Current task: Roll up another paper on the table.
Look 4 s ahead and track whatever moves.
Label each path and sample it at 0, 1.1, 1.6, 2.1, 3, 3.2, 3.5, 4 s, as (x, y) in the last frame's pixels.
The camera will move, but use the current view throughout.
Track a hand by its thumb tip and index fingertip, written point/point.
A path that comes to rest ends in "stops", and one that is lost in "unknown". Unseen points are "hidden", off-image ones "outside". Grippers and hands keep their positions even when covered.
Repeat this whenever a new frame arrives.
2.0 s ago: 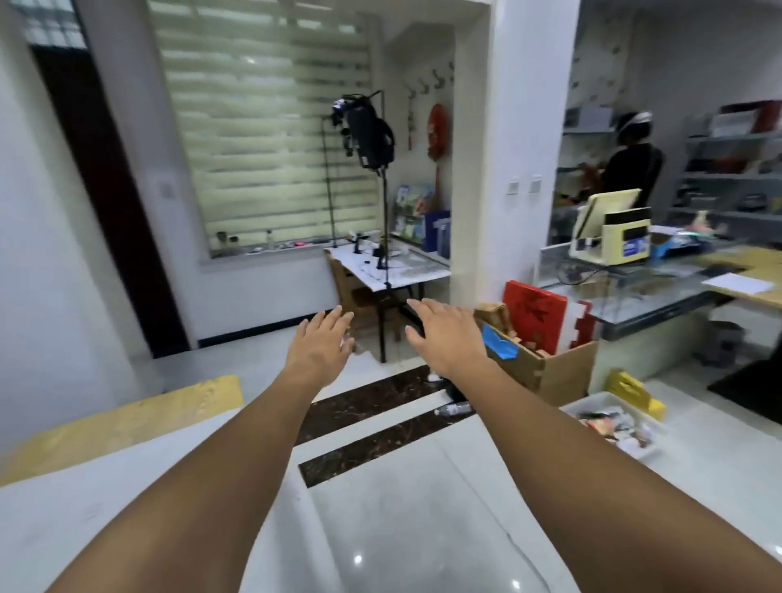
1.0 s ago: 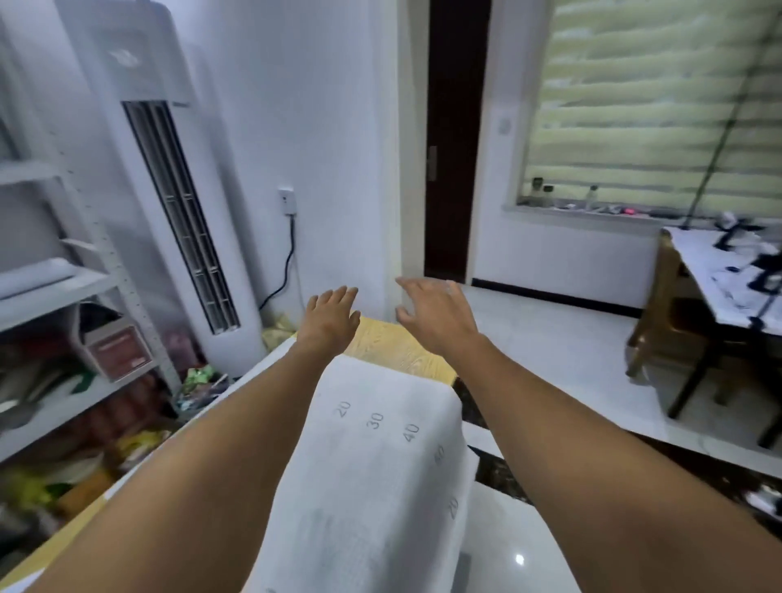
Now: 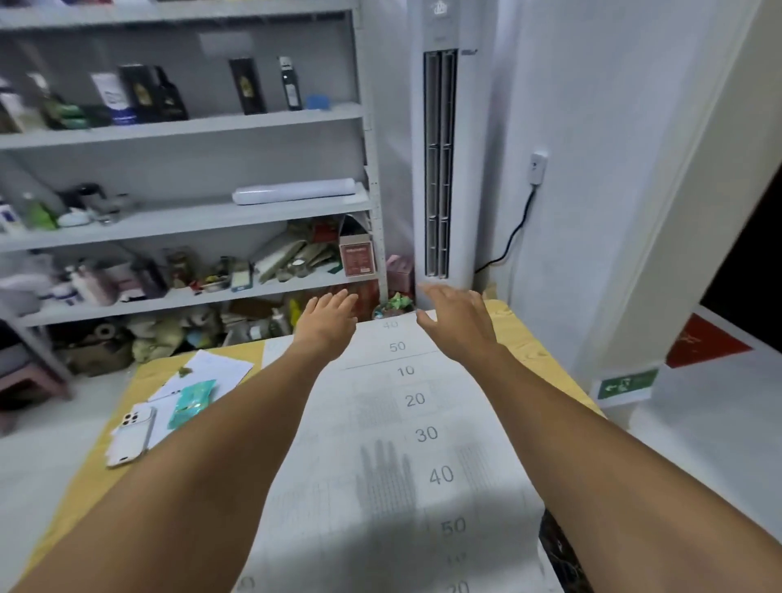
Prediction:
large white grid-printed paper sheet: (385, 434) (385, 434) (383, 422) (384, 421) (381, 404) (380, 399) stops
left hand: (354, 312)/(354, 287) (373, 432)/(361, 408) (387, 436)/(371, 403) (385, 438)/(378, 420) (390, 444)/(384, 418) (393, 455)/(383, 423) (391, 448)/(380, 416) (382, 442)/(376, 413)
right hand: (421, 306)/(422, 280) (391, 386)/(388, 366) (385, 428)/(384, 406) (382, 420)/(387, 395) (392, 443)/(397, 411) (391, 437)/(396, 407) (389, 429)/(390, 412) (385, 465)/(381, 456)

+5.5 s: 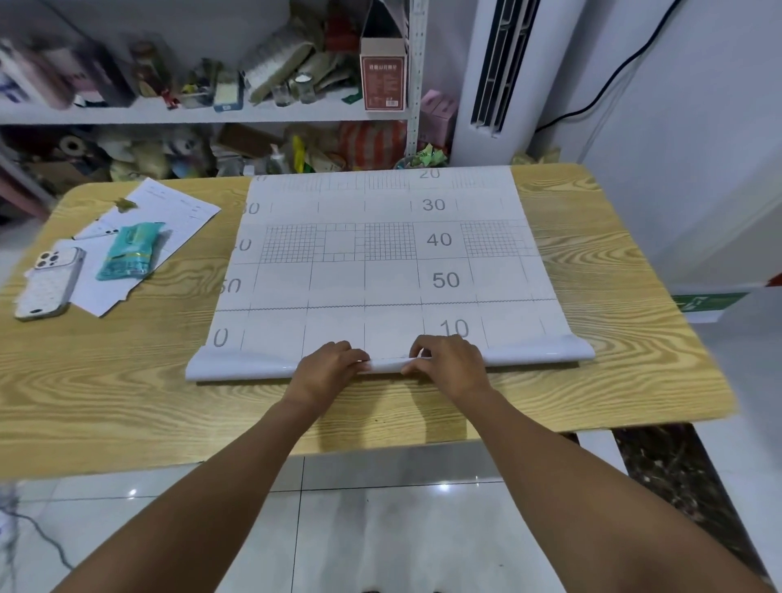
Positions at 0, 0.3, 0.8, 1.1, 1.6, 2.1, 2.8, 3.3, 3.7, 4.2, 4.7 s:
left hand: (368, 357)/(368, 353) (374, 359)/(373, 359) (371, 350)/(374, 337) (372, 386)/(378, 361) (385, 347)/(386, 338) (374, 367)/(377, 326) (364, 348)/(382, 323) (363, 374)/(369, 353) (376, 343)/(381, 324) (353, 350)/(378, 333) (369, 359)/(384, 332)
right hand: (402, 364)/(413, 358) (416, 366)/(416, 348) (433, 350)/(424, 344) (433, 343)/(426, 343) (435, 364)/(437, 330) (443, 365)/(446, 348) (442, 357)/(443, 334) (464, 346)/(451, 337) (440, 356)/(441, 327) (441, 344)/(443, 337) (462, 346)/(443, 332)

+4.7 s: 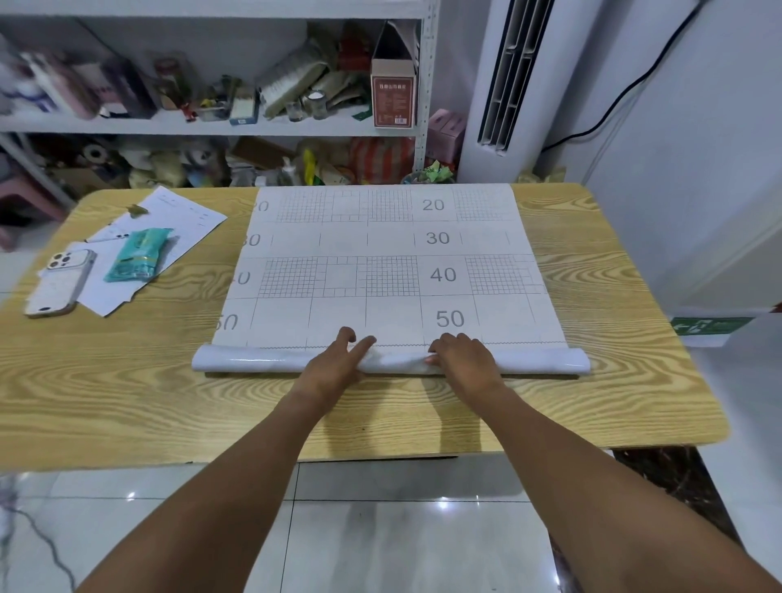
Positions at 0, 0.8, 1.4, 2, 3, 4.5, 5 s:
left hand: (359, 368)/(376, 342) (361, 376)/(376, 334) (341, 376)/(373, 333) (326, 390)/(363, 357) (349, 364)/(372, 348) (355, 391)/(363, 361) (347, 357)/(364, 335)
right hand: (451, 359)/(434, 344) (426, 363)/(430, 353) (440, 355)/(423, 350) (424, 366)/(424, 346) (425, 367)/(432, 348) (431, 359)/(430, 354) (416, 363)/(428, 343)

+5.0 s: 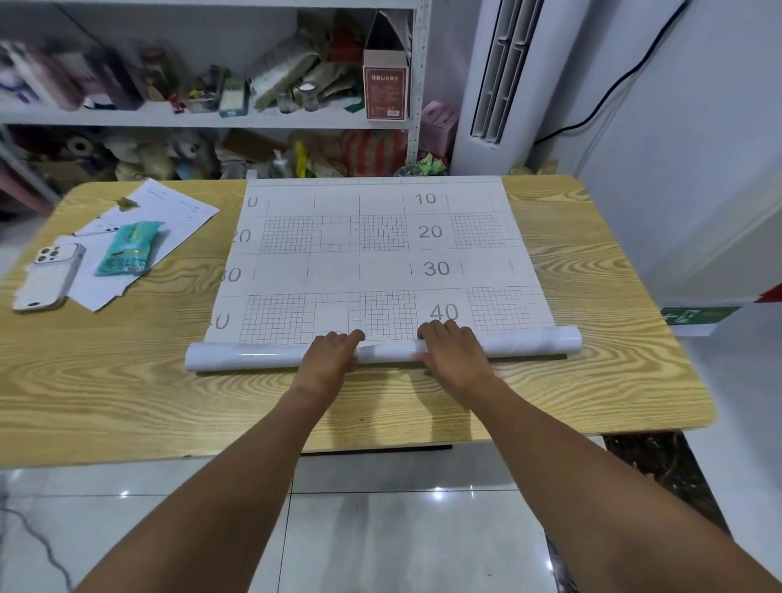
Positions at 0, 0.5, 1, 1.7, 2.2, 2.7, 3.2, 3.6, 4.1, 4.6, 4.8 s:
left hand: (344, 349)/(361, 327) (342, 386)/(354, 359) (336, 365)/(351, 343) (340, 378)/(345, 346) (339, 354)/(340, 343) (332, 361)/(336, 342) (331, 363)/(333, 342) (321, 368)/(327, 343) (330, 366)/(330, 340) (328, 360)/(331, 336) (325, 351)/(332, 338)
right hand: (412, 354)/(424, 334) (420, 356)/(425, 343) (415, 346)/(414, 330) (417, 350)/(414, 337) (412, 339)/(410, 331) (413, 351)/(407, 323) (413, 340)/(409, 332) (410, 353)/(407, 321) (412, 339)/(414, 332) (404, 341)/(408, 322) (407, 357)/(412, 330)

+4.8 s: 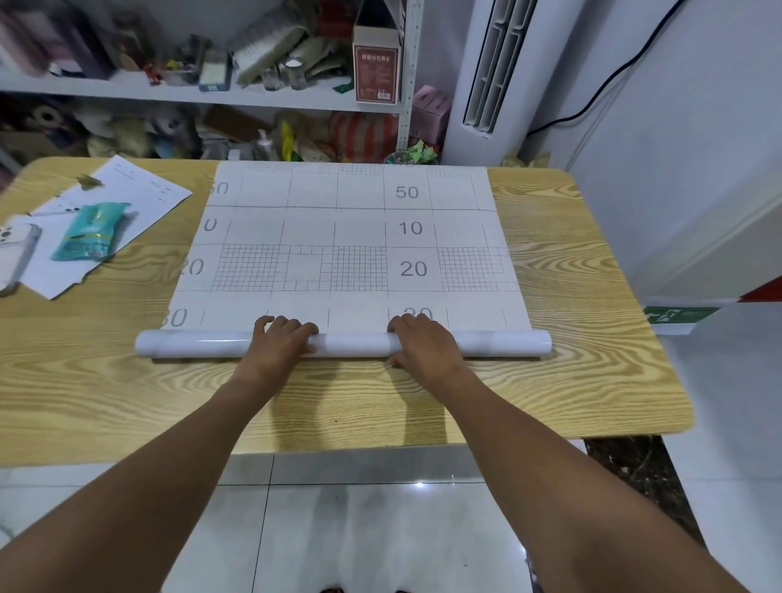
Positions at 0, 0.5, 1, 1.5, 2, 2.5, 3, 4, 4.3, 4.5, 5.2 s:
left hand: (300, 348)/(308, 334) (301, 367)/(309, 334) (310, 346)/(314, 333) (324, 362)/(317, 325) (321, 352)/(319, 338) (323, 366)/(315, 329) (316, 360)/(307, 344) (308, 365)/(306, 346) (299, 366)/(305, 342) (299, 351)/(311, 334) (315, 358)/(315, 316)
right hand: (386, 356)/(392, 328) (400, 343)/(394, 331) (383, 352)/(395, 328) (387, 344)/(392, 332) (378, 359)/(398, 342) (387, 357)/(397, 337) (392, 343)/(394, 324) (390, 340)/(394, 330) (389, 337)/(393, 327) (380, 353)/(394, 332) (391, 344)/(396, 332)

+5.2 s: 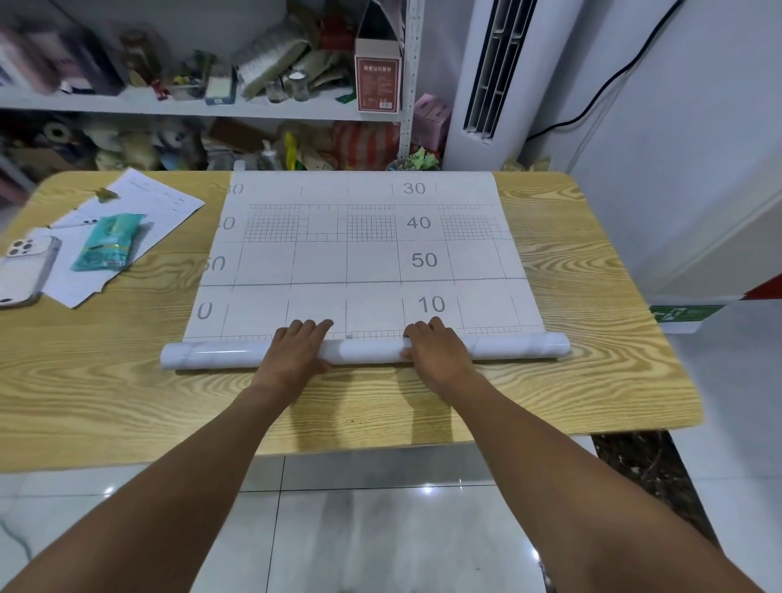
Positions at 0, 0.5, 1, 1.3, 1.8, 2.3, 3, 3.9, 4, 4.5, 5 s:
large white grid-printed paper sheet: (364, 274) (364, 276) (364, 275) (364, 275) (364, 273) (364, 270) (364, 263) (367, 257) (367, 259) stops
left hand: (330, 360)/(329, 320) (320, 348)/(326, 340) (336, 372)/(328, 334) (328, 365)/(323, 346) (310, 365)/(321, 342) (329, 367)/(319, 341) (321, 343)/(321, 333) (336, 353)/(327, 338) (335, 352)/(328, 339) (333, 367)/(334, 327) (321, 352)/(325, 326)
right hand: (404, 345)/(408, 334) (396, 370)/(402, 330) (406, 351)/(412, 338) (404, 344)/(407, 332) (402, 357)/(409, 329) (402, 342)/(408, 331) (403, 353)/(407, 326) (396, 364)/(409, 330) (400, 364)/(412, 333) (408, 360)/(412, 341) (407, 366)/(427, 350)

